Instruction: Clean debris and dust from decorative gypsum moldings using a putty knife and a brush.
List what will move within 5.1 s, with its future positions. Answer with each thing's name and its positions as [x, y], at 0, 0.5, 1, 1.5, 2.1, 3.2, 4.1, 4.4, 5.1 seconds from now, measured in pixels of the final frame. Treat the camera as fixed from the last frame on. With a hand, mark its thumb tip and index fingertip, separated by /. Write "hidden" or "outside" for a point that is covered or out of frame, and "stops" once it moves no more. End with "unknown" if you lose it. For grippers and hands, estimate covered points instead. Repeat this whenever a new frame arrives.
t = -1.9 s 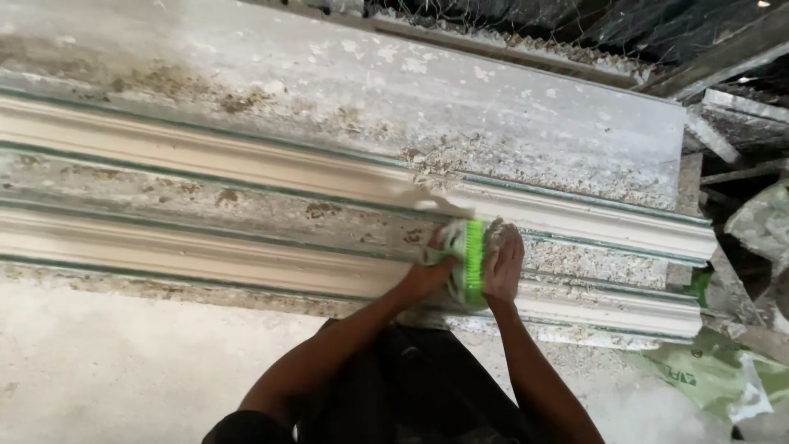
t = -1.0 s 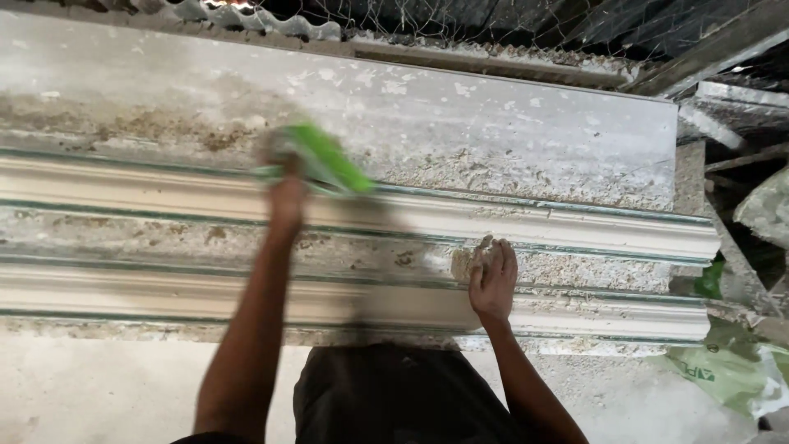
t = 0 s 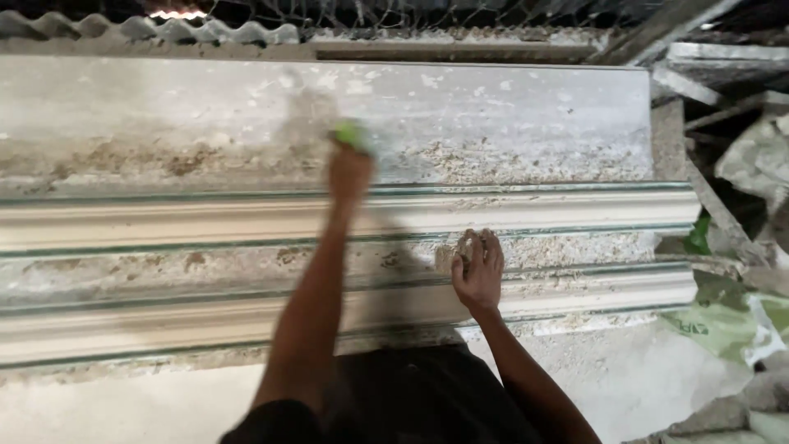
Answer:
green hand brush: [350, 138] [377, 197] [387, 302] [390, 296] [492, 269] [330, 188] [506, 141] [491, 113] [574, 127]
left hand: [364, 153]/[339, 139] [372, 190]/[356, 180] [385, 307]/[367, 298] [391, 294]/[360, 285] [496, 269]/[463, 240] [347, 190]/[326, 181] [515, 159]/[511, 149] [496, 118]/[475, 101] [584, 128]/[569, 103]
right hand: [456, 258]/[472, 233] [462, 259]/[473, 236] [490, 261]/[487, 282] [485, 268]/[485, 267] [534, 275]/[533, 255] [568, 248]/[583, 229] [573, 251]/[583, 239] [573, 251]/[582, 244] [563, 259]/[590, 236]

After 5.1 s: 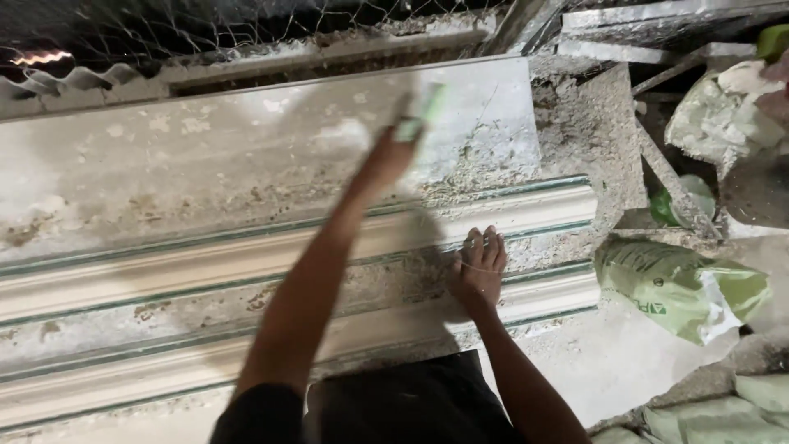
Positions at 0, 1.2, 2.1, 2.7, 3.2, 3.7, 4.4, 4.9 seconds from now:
green hand brush: [419, 118] [512, 208] [386, 163] [446, 127] [522, 125] [372, 217] [433, 210] [512, 193]
left hand: [424, 119]/[411, 90] [498, 185]/[486, 179] [393, 156]/[365, 143] [453, 122]/[405, 104] [527, 144]/[504, 111] [372, 211]/[378, 215] [436, 206]/[408, 204] [501, 199]/[502, 187]
right hand: [454, 256]/[476, 229] [549, 167]/[537, 167] [568, 174]/[550, 176] [556, 167]/[543, 167] [541, 170]/[529, 173] [543, 172]/[526, 174] [611, 204]/[603, 200] [584, 192]/[570, 189]

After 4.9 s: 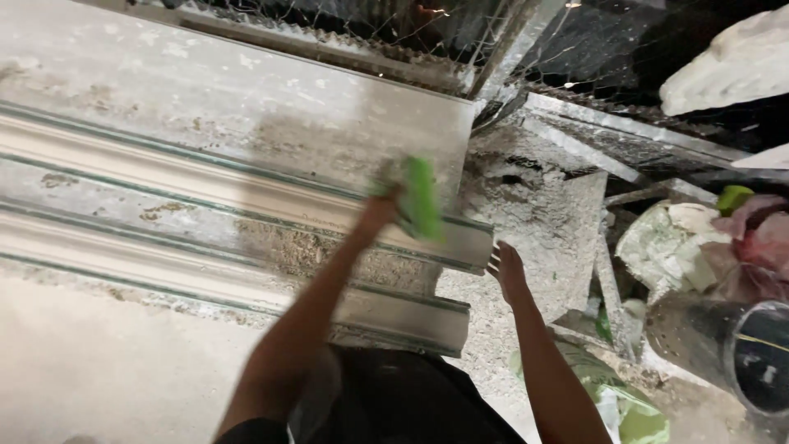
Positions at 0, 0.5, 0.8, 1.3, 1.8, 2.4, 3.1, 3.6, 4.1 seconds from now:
green hand brush: [414, 197] [329, 208] [385, 219] [473, 243] [465, 233] [244, 226] [272, 247] [291, 318] [276, 325]
left hand: [401, 197]/[409, 190] [335, 233]/[331, 206] [390, 235]/[373, 204] [480, 271]/[493, 229] [466, 260]/[478, 219] [236, 221]/[237, 201] [258, 250]/[289, 223] [299, 328]/[305, 318] [263, 340]/[290, 325]
right hand: [503, 243]/[498, 240] [499, 293]/[479, 291] [522, 279]/[499, 275] [504, 269]/[493, 263] [500, 291]/[494, 284] [472, 316]/[464, 313] [339, 315]/[356, 311] [318, 344]/[314, 333] [324, 341]/[322, 332]

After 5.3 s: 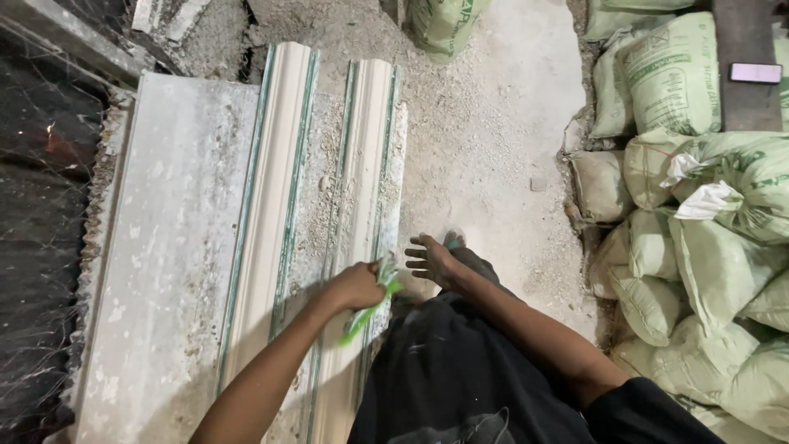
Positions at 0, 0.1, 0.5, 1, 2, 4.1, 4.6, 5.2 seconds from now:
green hand brush: [375, 302] [384, 279] [419, 155] [381, 277] [456, 121] [270, 426] [390, 178] [437, 127]
left hand: [382, 290]/[380, 278] [391, 270]/[391, 253] [418, 173]/[429, 147] [382, 304]/[388, 275] [466, 141]/[466, 116] [273, 430]/[276, 429] [378, 183]/[392, 184] [421, 114]/[430, 115]
right hand: [422, 233]/[413, 240] [425, 230]/[415, 236] [431, 215]/[423, 222] [443, 201]/[427, 208] [466, 164]/[453, 170] [411, 144]/[410, 149] [397, 99]/[393, 101] [425, 74]/[422, 76]

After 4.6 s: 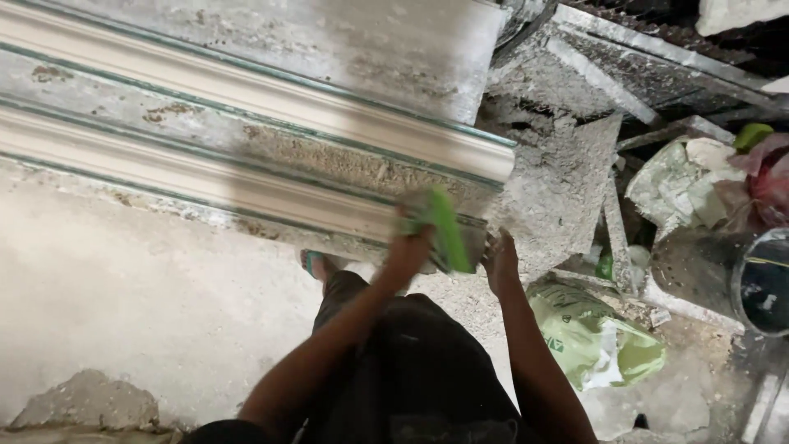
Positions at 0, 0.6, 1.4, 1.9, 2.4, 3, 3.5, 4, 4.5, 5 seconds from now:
green hand brush: [439, 229] [493, 269] [451, 262] [316, 239] [446, 293] [480, 293] [373, 195] [375, 200] [307, 152] [180, 74]
left hand: [436, 219]/[432, 231] [504, 253]/[502, 261] [447, 262]/[450, 227] [321, 262]/[308, 235] [434, 301]/[433, 277] [483, 290]/[481, 251] [369, 208]/[366, 211] [358, 190]/[360, 189] [314, 158]/[304, 159] [196, 99]/[181, 79]
right hand: [501, 230]/[496, 226] [524, 253]/[518, 249] [483, 267]/[458, 265] [479, 276]/[469, 273] [530, 275]/[519, 272] [513, 257]/[507, 253] [516, 227]/[509, 223] [503, 219]/[503, 225] [468, 194]/[481, 185] [482, 202]/[489, 195]

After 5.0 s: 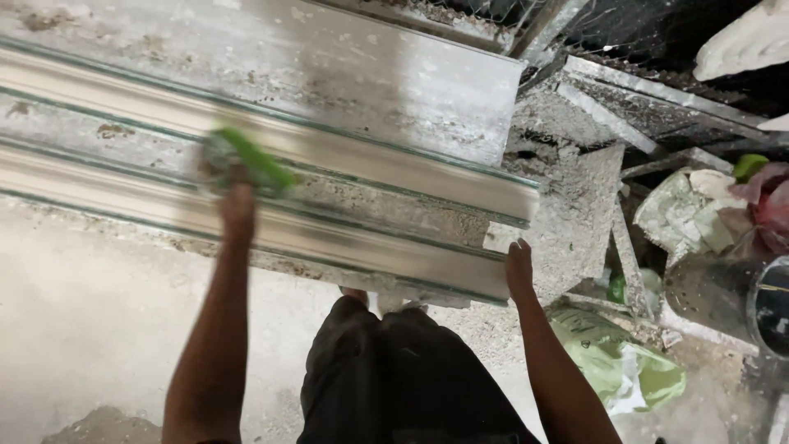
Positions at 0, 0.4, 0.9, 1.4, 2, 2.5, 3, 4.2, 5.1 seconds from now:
green hand brush: [244, 162] [421, 237] [336, 186] [368, 188] [441, 206] [516, 271] [514, 285] [500, 240] [414, 236]
left hand: [256, 181]/[245, 166] [417, 231]/[406, 208] [341, 192]/[308, 174] [355, 207]/[356, 186] [439, 220]/[423, 200] [516, 266]/[504, 229] [491, 282]/[487, 258] [508, 244]/[493, 219] [406, 247]/[382, 230]
right hand: [509, 252]/[514, 244] [507, 249]/[509, 247] [522, 252]/[516, 250] [516, 248]/[512, 243] [535, 269]/[531, 266] [540, 266]/[540, 261] [529, 267]/[520, 263] [539, 252]/[529, 248] [482, 228]/[476, 228]

